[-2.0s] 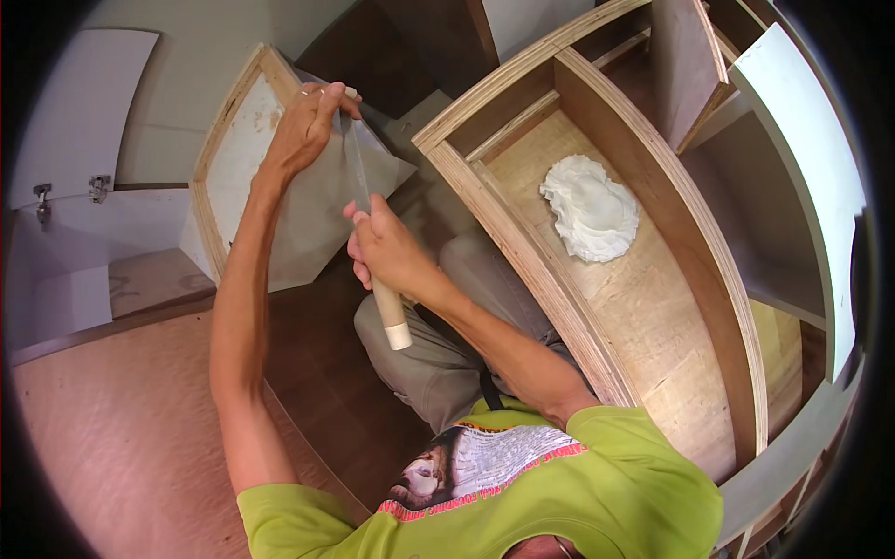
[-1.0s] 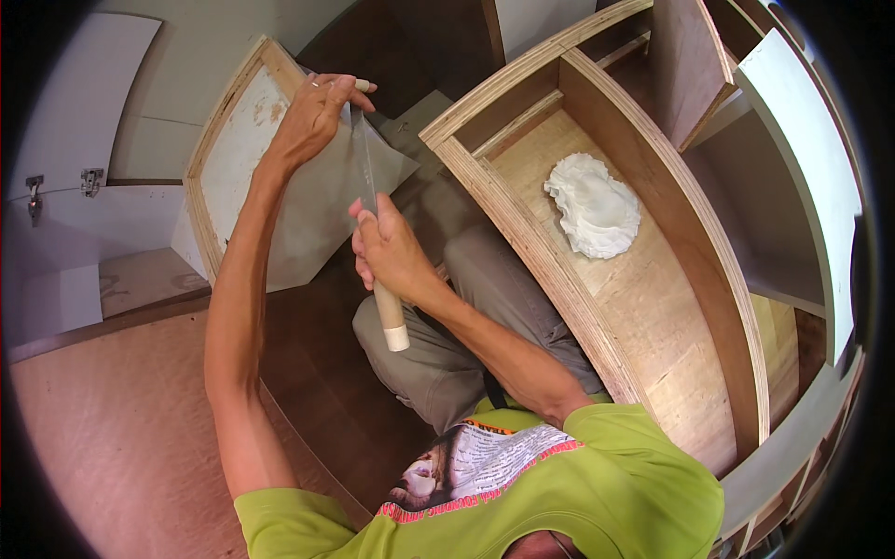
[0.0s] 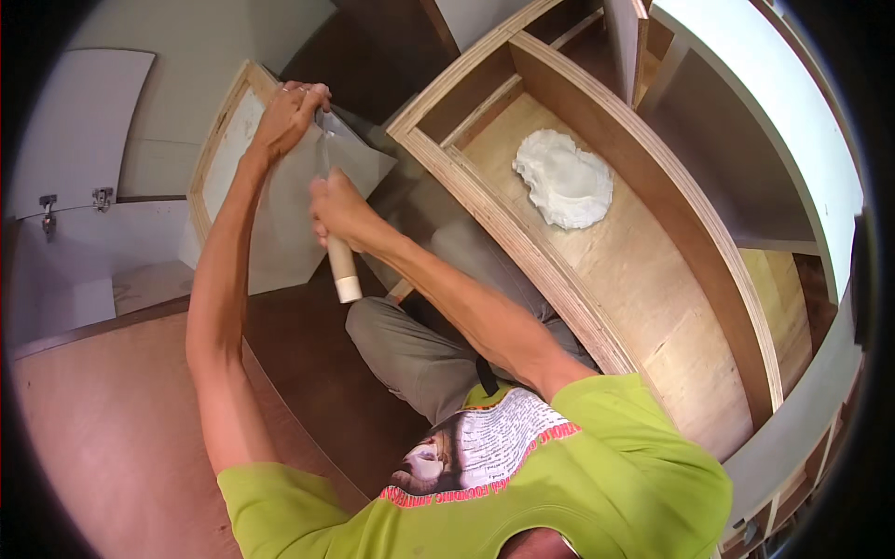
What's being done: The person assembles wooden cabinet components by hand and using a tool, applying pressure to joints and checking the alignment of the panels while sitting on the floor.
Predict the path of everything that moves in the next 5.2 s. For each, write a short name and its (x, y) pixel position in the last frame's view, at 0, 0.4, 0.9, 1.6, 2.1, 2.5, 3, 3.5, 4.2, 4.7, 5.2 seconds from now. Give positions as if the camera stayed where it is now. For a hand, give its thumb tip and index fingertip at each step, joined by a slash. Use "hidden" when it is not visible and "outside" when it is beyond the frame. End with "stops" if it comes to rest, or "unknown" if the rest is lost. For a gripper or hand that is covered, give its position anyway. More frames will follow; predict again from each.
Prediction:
metal file with wooden handle: (333, 210) (342, 230) (352, 220) (355, 223) (358, 224) (357, 225) (362, 214) (358, 218) (394, 217) stops
left hand: (319, 90)/(319, 112) (324, 102)/(325, 120) (316, 97)/(323, 119) (321, 102)/(327, 119) (327, 99)/(324, 122) (320, 102)/(325, 121) (322, 104)/(318, 119) (329, 101)/(321, 115) (336, 185)/(341, 177) (362, 163)/(369, 159) (359, 161)/(364, 157)
right hand: (317, 190)/(317, 194) (325, 205)/(323, 208) (332, 204)/(331, 207) (336, 206)/(339, 211) (337, 204)/(336, 209) (335, 207)/(335, 211) (343, 200)/(351, 202) (338, 204)/(343, 207) (385, 210)/(384, 180) (386, 217)/(377, 185) (377, 225)/(381, 178)

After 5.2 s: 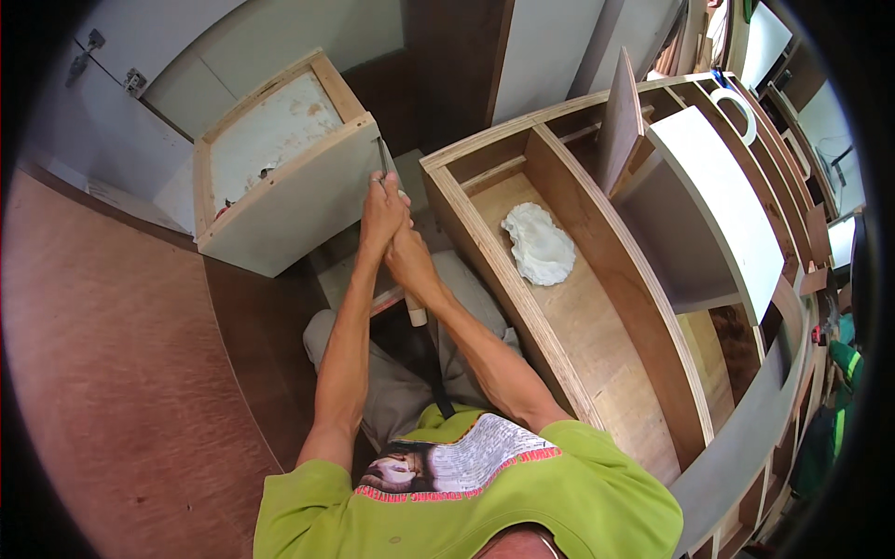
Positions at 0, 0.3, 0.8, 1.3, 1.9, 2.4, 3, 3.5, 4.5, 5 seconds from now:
metal file with wooden handle: (399, 233) (390, 237) (392, 229) (406, 229) (401, 233) (401, 238) (401, 240) (403, 236) (411, 217) (410, 224)
left hand: (394, 172)/(391, 173) (389, 183)/(385, 184) (389, 188)/(388, 183) (397, 183)/(389, 181) (393, 183)/(383, 181) (393, 182)/(379, 181) (397, 179)/(381, 178) (401, 178)/(384, 173) (398, 168)/(398, 178) (401, 181)/(410, 194)
right hand: (385, 233)/(403, 194) (382, 238)/(397, 203) (383, 244)/(386, 230) (393, 241)/(396, 227) (387, 240)/(393, 218) (383, 241)/(382, 222) (382, 235)/(376, 230) (384, 230)/(380, 230) (395, 220)/(400, 198) (392, 226)/(398, 206)

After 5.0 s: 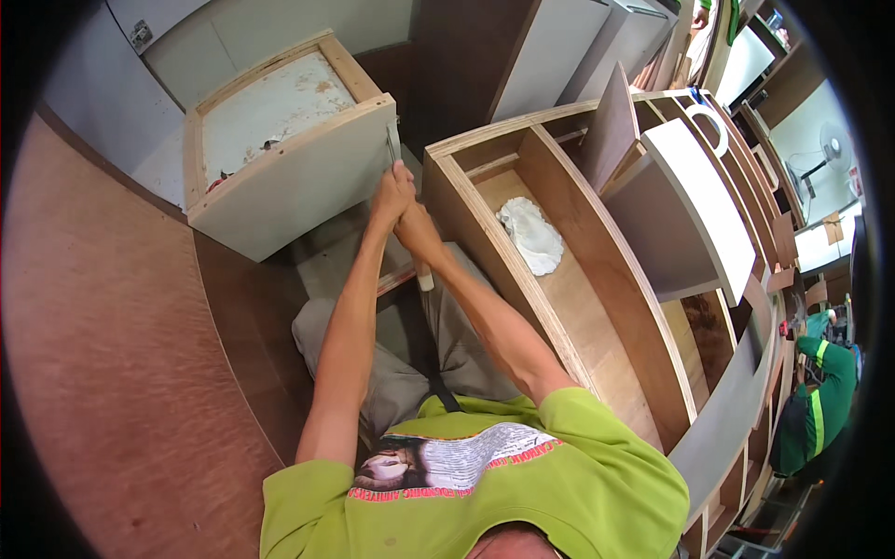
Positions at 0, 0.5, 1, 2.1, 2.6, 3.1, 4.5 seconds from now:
left hand: (402, 166)/(408, 181) (339, 108)/(334, 102) (328, 90)/(318, 100) (325, 88)/(317, 98) (328, 86)/(319, 95) (333, 86)/(325, 94) (324, 91)/(319, 97)
right hand: (392, 209)/(398, 190) (398, 196)/(402, 190) (395, 184)/(400, 181) (395, 202)/(399, 200) (395, 208)/(399, 207) (397, 198)/(399, 193) (389, 194)/(392, 161)

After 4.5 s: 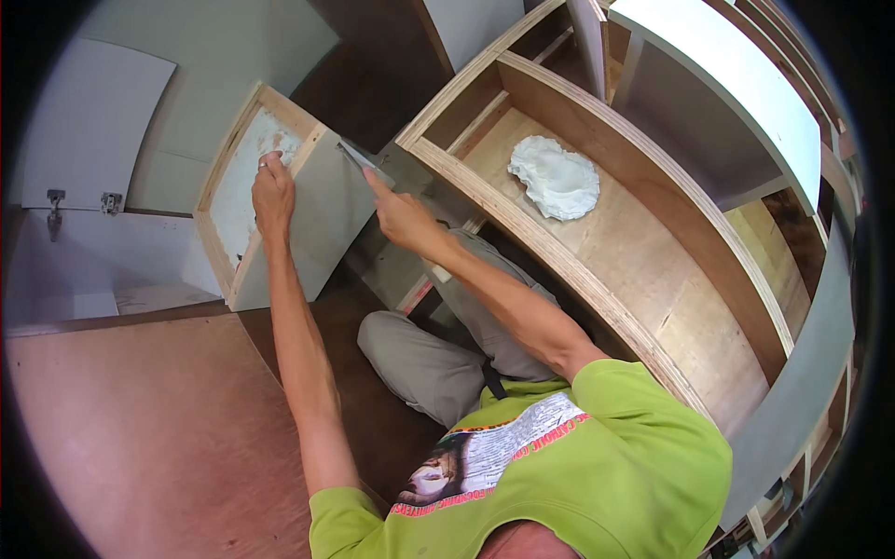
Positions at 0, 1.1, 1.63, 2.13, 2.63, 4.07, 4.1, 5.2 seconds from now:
metal file with wooden handle: (393, 210) (391, 202) (392, 214) (390, 220) (401, 223) (397, 202) (399, 200) (412, 210)
right hand: (384, 204)/(374, 171) (383, 199)/(369, 154) (386, 217)/(373, 173) (388, 217)/(371, 170) (387, 211)/(378, 177) (397, 204)/(378, 167) (397, 204)/(378, 166) (409, 218)/(394, 182)

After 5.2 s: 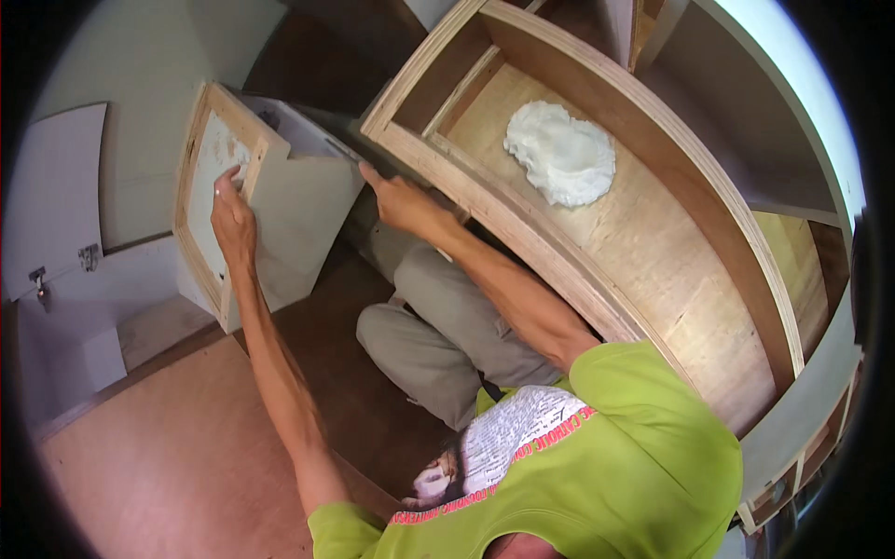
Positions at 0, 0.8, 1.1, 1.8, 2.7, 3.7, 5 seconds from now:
metal file with wooden handle: (390, 200) (399, 206) (391, 214) (367, 217) (369, 215) (329, 155) (339, 159)
left hand: (223, 181)/(235, 166) (223, 184)/(237, 171) (222, 189)/(236, 178) (225, 181)/(237, 168) (231, 171)/(244, 162) stops
right hand: (387, 210)/(367, 169) (397, 210)/(382, 175) (388, 212)/(372, 174) (363, 216)/(334, 169) (342, 193)/(326, 172) (301, 140)/(307, 140) (311, 139)/(322, 143)

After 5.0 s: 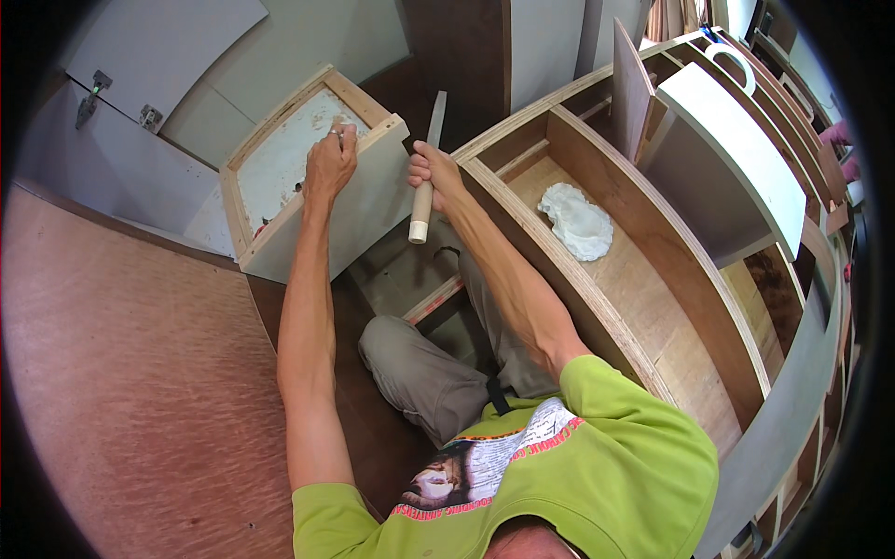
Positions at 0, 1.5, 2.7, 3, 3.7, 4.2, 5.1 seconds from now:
metal file with wooden handle: (428, 168) (438, 166) (438, 189) (440, 205) (430, 184) (432, 194) (424, 171)
right hand: (416, 143)/(421, 151) (415, 149)/(416, 147) (429, 161)/(419, 163) (424, 172)/(412, 158) (410, 154)/(397, 140) (410, 159)/(397, 147) (407, 139)/(407, 144)

